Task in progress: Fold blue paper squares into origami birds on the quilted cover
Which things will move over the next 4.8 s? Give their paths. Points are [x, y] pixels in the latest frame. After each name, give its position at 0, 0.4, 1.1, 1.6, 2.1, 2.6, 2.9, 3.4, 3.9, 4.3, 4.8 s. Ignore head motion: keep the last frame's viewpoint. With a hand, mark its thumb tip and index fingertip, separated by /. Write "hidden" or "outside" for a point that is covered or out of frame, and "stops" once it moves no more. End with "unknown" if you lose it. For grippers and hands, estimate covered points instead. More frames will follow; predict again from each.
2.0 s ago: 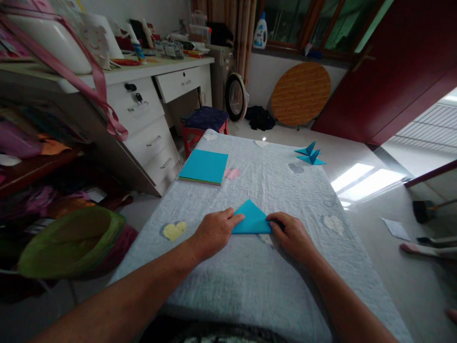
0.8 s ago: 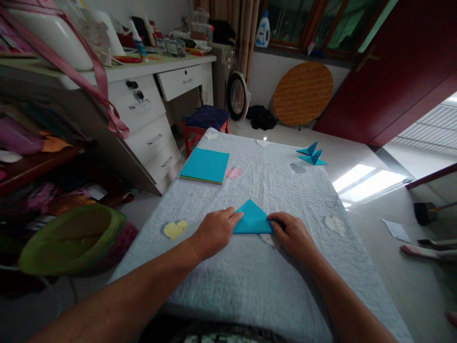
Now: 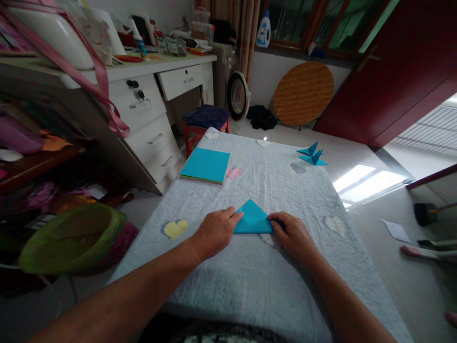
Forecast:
right hand: [273, 222]/[266, 222] [273, 222]/[265, 222] [273, 222]/[265, 221] [273, 223]/[266, 221] [273, 222]/[265, 221] [274, 224]/[267, 225] [251, 234]/[246, 223] [260, 224]/[258, 210] [267, 217]/[266, 209] [267, 216]/[267, 216] [269, 218]/[267, 219]

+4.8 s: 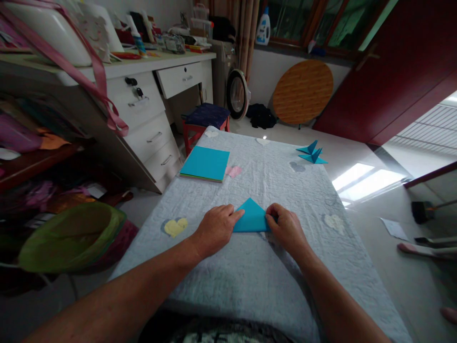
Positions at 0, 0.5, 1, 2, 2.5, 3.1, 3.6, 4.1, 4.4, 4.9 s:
left hand: [234, 219]/[241, 215] [234, 220]/[242, 214] [234, 219]/[241, 214] [234, 220]/[241, 214] [234, 219]/[241, 214] [234, 219]/[241, 214] [235, 220]/[240, 215] [229, 220]/[238, 212] [218, 229]/[230, 221] [212, 247]/[221, 236]
right hand: [269, 215]/[266, 217] [268, 216]/[266, 218] [268, 216]/[266, 217] [268, 216]/[265, 218] [268, 216]/[265, 217] [267, 216]/[265, 217] [264, 217]/[261, 222] [237, 250]/[235, 223] [235, 254]/[233, 224] [243, 260]/[241, 228]

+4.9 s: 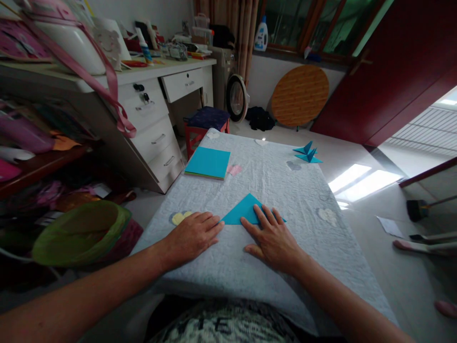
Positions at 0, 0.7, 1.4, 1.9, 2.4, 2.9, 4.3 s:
left hand: [216, 238]/[223, 228] [212, 235]/[219, 229] [226, 242]/[232, 228] [218, 234]/[221, 224] [228, 227]/[230, 215] [228, 218]/[230, 220] [253, 228]/[250, 233]
right hand: [244, 249]/[241, 220] [290, 249]/[287, 224] [257, 252]/[254, 226] [291, 235]/[288, 226] [264, 223]/[261, 204] [272, 212]/[266, 211] [264, 226]/[252, 218]

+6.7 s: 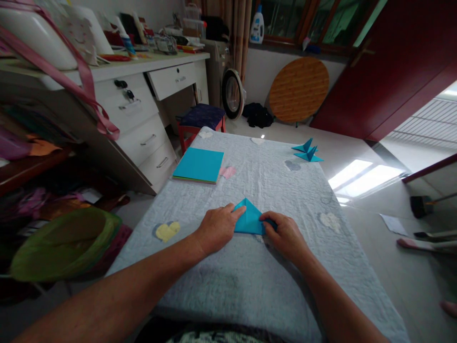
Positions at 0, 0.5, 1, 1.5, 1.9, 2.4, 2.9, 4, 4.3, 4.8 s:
left hand: [232, 218]/[244, 208] [233, 216]/[245, 206] [233, 216]/[245, 204] [234, 216]/[245, 205] [234, 216]/[244, 206] [239, 214]/[246, 205] [238, 215]/[248, 206] [249, 225]/[249, 206] [246, 225]/[248, 207] [213, 222]/[223, 202]
right hand: [265, 224]/[258, 222] [266, 223]/[258, 221] [265, 221]/[258, 221] [265, 222]/[258, 221] [265, 222]/[258, 221] [265, 221]/[258, 221] [265, 222]/[258, 222] [269, 229]/[260, 222] [251, 247]/[242, 229] [239, 255]/[234, 232]

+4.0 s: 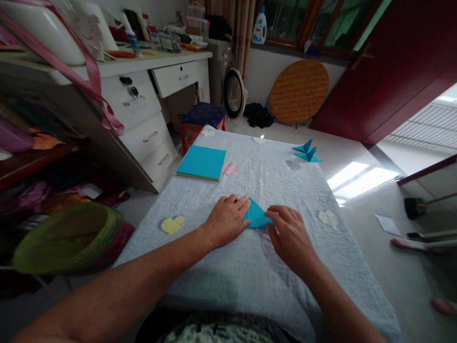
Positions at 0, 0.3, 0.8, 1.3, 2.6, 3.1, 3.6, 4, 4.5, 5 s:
left hand: [250, 220]/[250, 203] [248, 221]/[250, 203] [216, 218]/[226, 198] [218, 243]/[227, 227] [223, 234]/[222, 214] [228, 228]/[234, 224] [240, 221]/[239, 222] [225, 229]/[239, 207] [228, 229]/[231, 231] [237, 222]/[231, 224]
right hand: [270, 224]/[261, 217] [253, 241]/[244, 224] [241, 249]/[237, 227] [235, 252]/[234, 227] [270, 229]/[270, 208] [277, 218]/[271, 219] [267, 225]/[256, 218] [271, 226]/[259, 220] [272, 233]/[266, 229] [268, 217]/[268, 216]

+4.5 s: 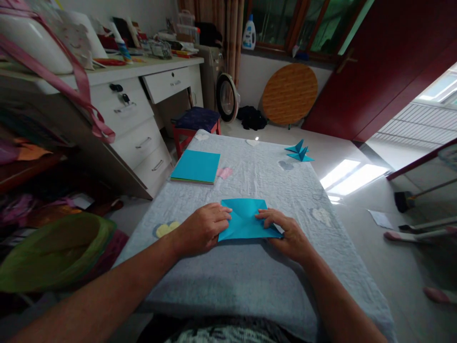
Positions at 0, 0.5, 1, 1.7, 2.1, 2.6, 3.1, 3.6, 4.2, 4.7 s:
left hand: [224, 232]/[227, 234] [232, 224]/[226, 227] [226, 214]/[227, 197] [221, 216]/[226, 214] [221, 216]/[226, 212] [226, 218]/[227, 211] [227, 222]/[227, 209] [226, 222]/[226, 209] [226, 222]/[226, 209] [229, 227]/[232, 211]
right hand: [267, 233]/[262, 229] [263, 217]/[263, 217] [261, 216]/[265, 200] [263, 212]/[265, 205] stops

